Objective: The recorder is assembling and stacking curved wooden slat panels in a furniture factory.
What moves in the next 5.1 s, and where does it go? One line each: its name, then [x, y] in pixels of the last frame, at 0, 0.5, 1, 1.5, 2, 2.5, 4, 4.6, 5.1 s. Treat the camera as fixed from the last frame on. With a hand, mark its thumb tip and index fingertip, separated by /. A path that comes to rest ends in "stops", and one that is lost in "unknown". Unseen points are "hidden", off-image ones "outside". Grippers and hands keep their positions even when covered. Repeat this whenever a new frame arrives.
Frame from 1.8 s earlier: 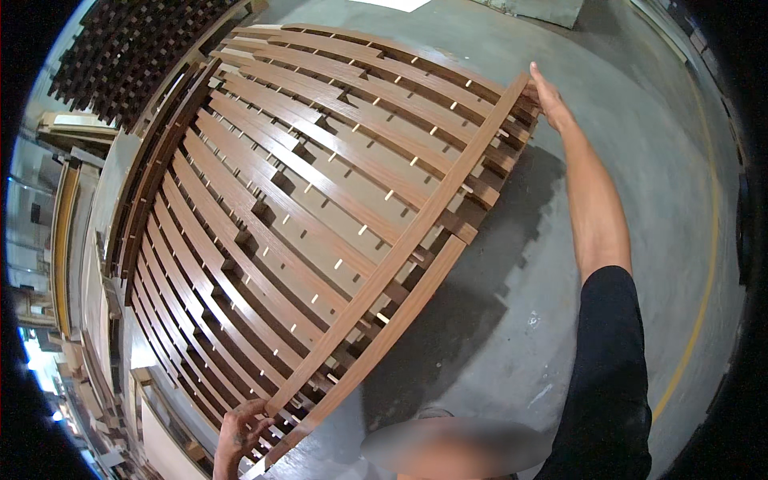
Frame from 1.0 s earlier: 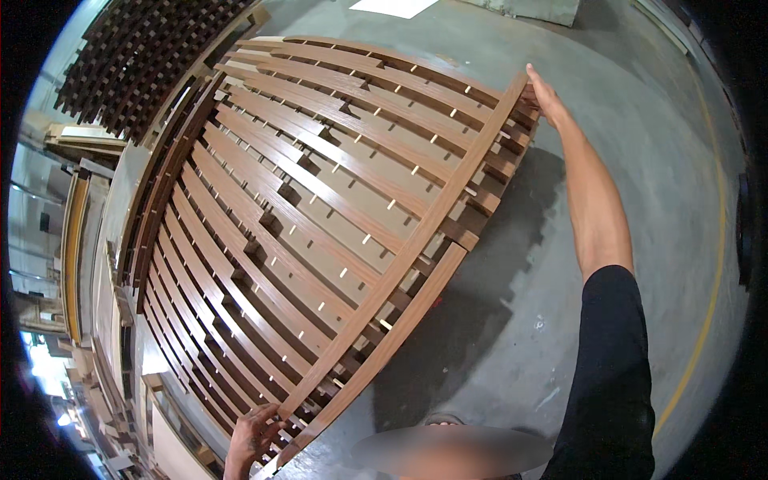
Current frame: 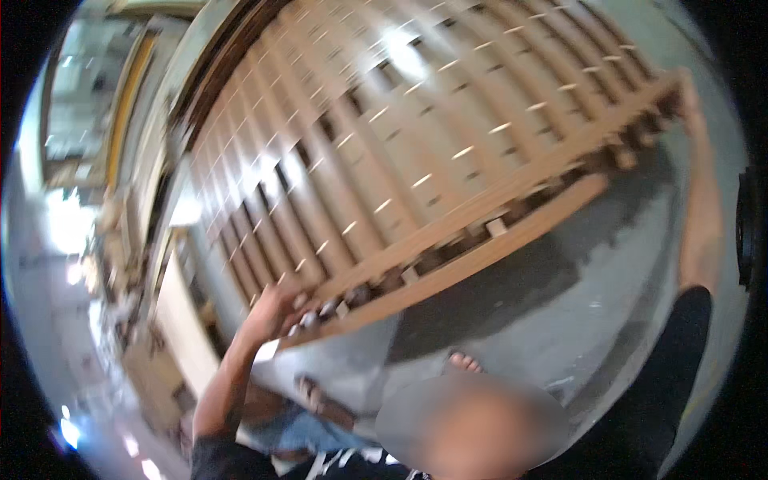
brown wooden slat with dowels: [516, 186] [505, 196] [500, 196] [475, 213] [454, 223] [443, 236] stops
brown wooden slat with dowels: hidden hidden hidden hidden hidden hidden [188, 81] [192, 71] [151, 115]
left hand: [314, 311]/[312, 293] [326, 332]/[315, 293] [380, 341]/[343, 271] [378, 322]/[350, 259] [382, 321]/[351, 263] [220, 241]/[201, 207] [185, 164]/[176, 160] [197, 126]/[185, 118] [154, 139]/[167, 141]
right hand: [672, 68]/[655, 72] [668, 66]/[652, 65] [610, 161]/[609, 75] [521, 236]/[455, 190] [521, 235]/[454, 190] [498, 254]/[470, 169] [250, 223]/[240, 191] [249, 224]/[237, 193] [246, 229]/[238, 197]

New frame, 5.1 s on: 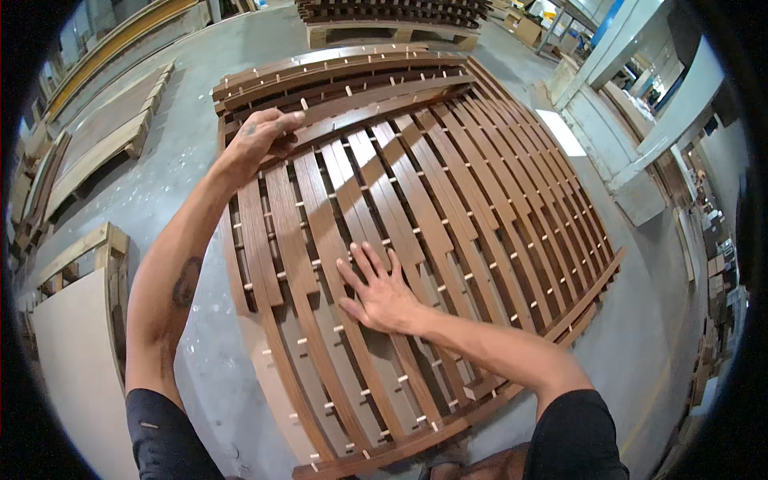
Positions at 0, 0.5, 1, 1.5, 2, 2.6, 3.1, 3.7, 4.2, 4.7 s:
brown wooden slat with dowels: [384, 97] [293, 329] [391, 387] [400, 386] [395, 402] [416, 402] [423, 395] [428, 389] [429, 391] [439, 375]
left hand: [298, 111]/[296, 128] [112, 359]/[127, 331] [190, 475]/[206, 449] [265, 440]/[267, 426] [256, 451]/[265, 432] [275, 458]/[280, 434] [240, 460]/[252, 448] [254, 451]/[263, 428] [251, 446]/[264, 422] [253, 454]/[262, 430]
right hand: [345, 300]/[346, 259] [487, 171]/[550, 124] [530, 273]/[527, 258] [521, 316]/[508, 306] [516, 337]/[513, 317] [532, 332]/[534, 317] [527, 316]/[526, 313] [527, 316]/[522, 311] [532, 321]/[527, 315] [569, 273]/[567, 265]

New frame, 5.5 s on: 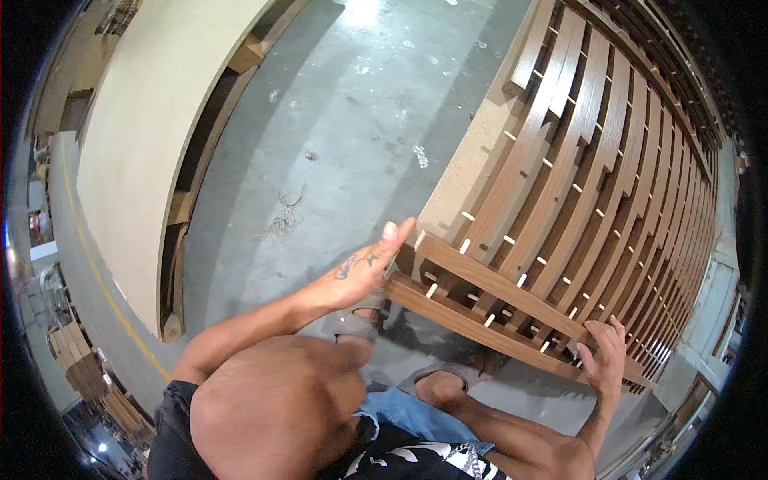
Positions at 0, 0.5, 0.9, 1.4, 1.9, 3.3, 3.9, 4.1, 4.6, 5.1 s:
brown wooden slat with dowels: [648, 72] [648, 72] [648, 72] [648, 72] [648, 72] [662, 86] [695, 229] [681, 260] [657, 326] [621, 314]
left hand: [392, 227]/[411, 224] [389, 225]/[415, 230] [385, 218]/[404, 217] [467, 69]/[447, 65] [470, 39]/[462, 44] [596, 30]/[594, 15] [645, 165]/[617, 148] [653, 236]/[632, 209] [618, 298]/[624, 276] [607, 295]/[619, 269]
right hand: [581, 349]/[591, 328] [579, 347]/[588, 325] [586, 344]/[598, 325] [645, 237]/[647, 228] [692, 252]/[690, 241] [680, 251]/[674, 243] [702, 233]/[684, 221] [695, 254]/[686, 250] [675, 334]/[669, 334] [666, 347]/[656, 356]

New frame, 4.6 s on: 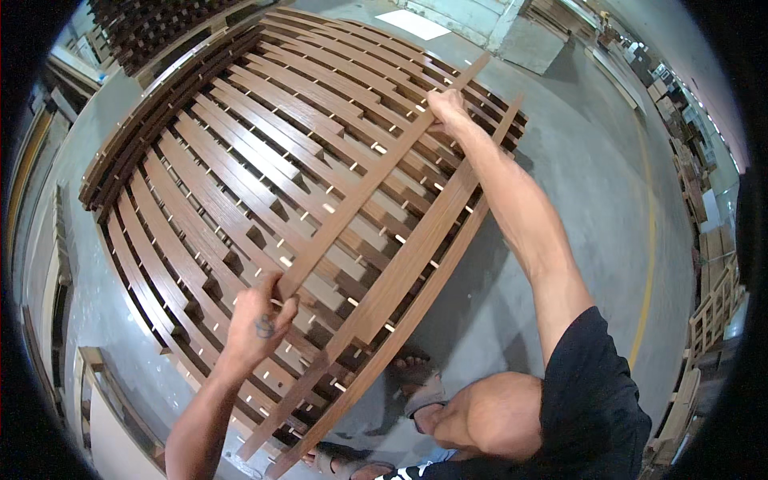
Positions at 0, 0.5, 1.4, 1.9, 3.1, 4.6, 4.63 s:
brown wooden slat with dowels: [458, 198] [458, 198] [458, 198] [458, 198] [466, 213] [470, 221] [467, 222]
brown wooden slat with dowels: [384, 168] [398, 193] [426, 171] stops
left hand: [293, 301]/[282, 280] [298, 306]/[280, 281] outside [732, 264]/[715, 302] [696, 314]/[680, 352] [680, 310]/[663, 348] [678, 302]/[663, 341]
right hand: [431, 96]/[434, 103] [446, 110]/[461, 120] [517, 92]/[506, 112] [507, 108]/[498, 132] [513, 112]/[507, 126] [517, 120]/[509, 130] [517, 122]/[509, 131]

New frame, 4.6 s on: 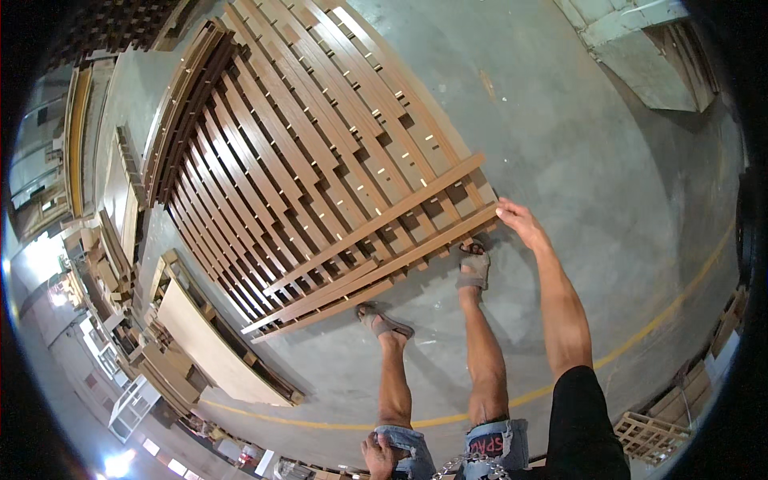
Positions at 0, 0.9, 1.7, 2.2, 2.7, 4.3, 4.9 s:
brown wooden slat with dowels: [396, 263] [384, 269] [382, 270] [366, 277] [366, 277] hidden hidden
left hand: [385, 437]/[373, 432] [392, 413]/[378, 410] [387, 412]/[373, 409] [388, 412]/[376, 410] [399, 409]/[384, 408] [252, 321]/[256, 320] [265, 233]/[273, 224]
right hand: [499, 211]/[496, 204] [488, 211]/[495, 195] [486, 213]/[491, 200] [480, 212]/[492, 201] [496, 196]/[505, 185] [432, 254]/[442, 248] [507, 115]/[511, 115]

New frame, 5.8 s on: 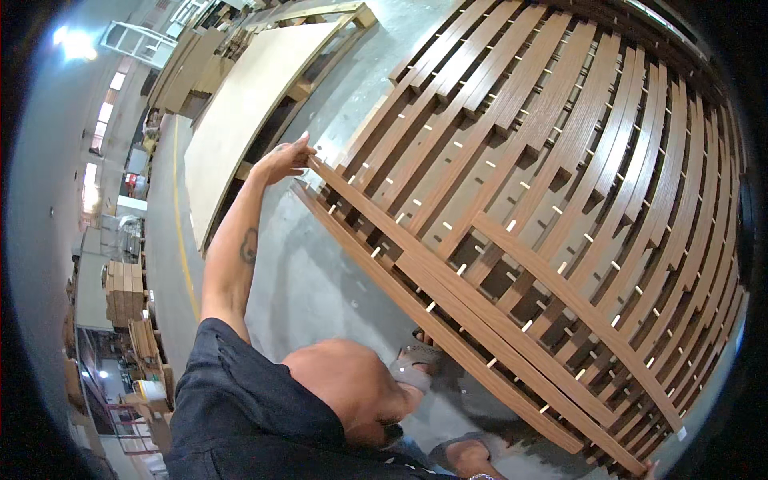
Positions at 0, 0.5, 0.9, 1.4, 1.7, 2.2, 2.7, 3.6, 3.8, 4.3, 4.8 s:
brown wooden slat with dowels: hidden [531, 366] [527, 386] stops
brown wooden slat with dowels: [588, 314] [588, 314] [588, 314] [615, 332] [619, 307] [636, 307] [632, 311] [605, 322] [597, 315] [586, 319] [584, 325]
left hand: [306, 134]/[315, 153] [321, 134]/[324, 156] [346, 112]/[338, 125] [513, 217]/[492, 204] [506, 222]/[481, 219] [525, 222]/[488, 237] [518, 206]/[484, 227] [520, 215]/[500, 195] [499, 197]/[485, 201] [480, 202]/[466, 198] [465, 207]/[456, 194]

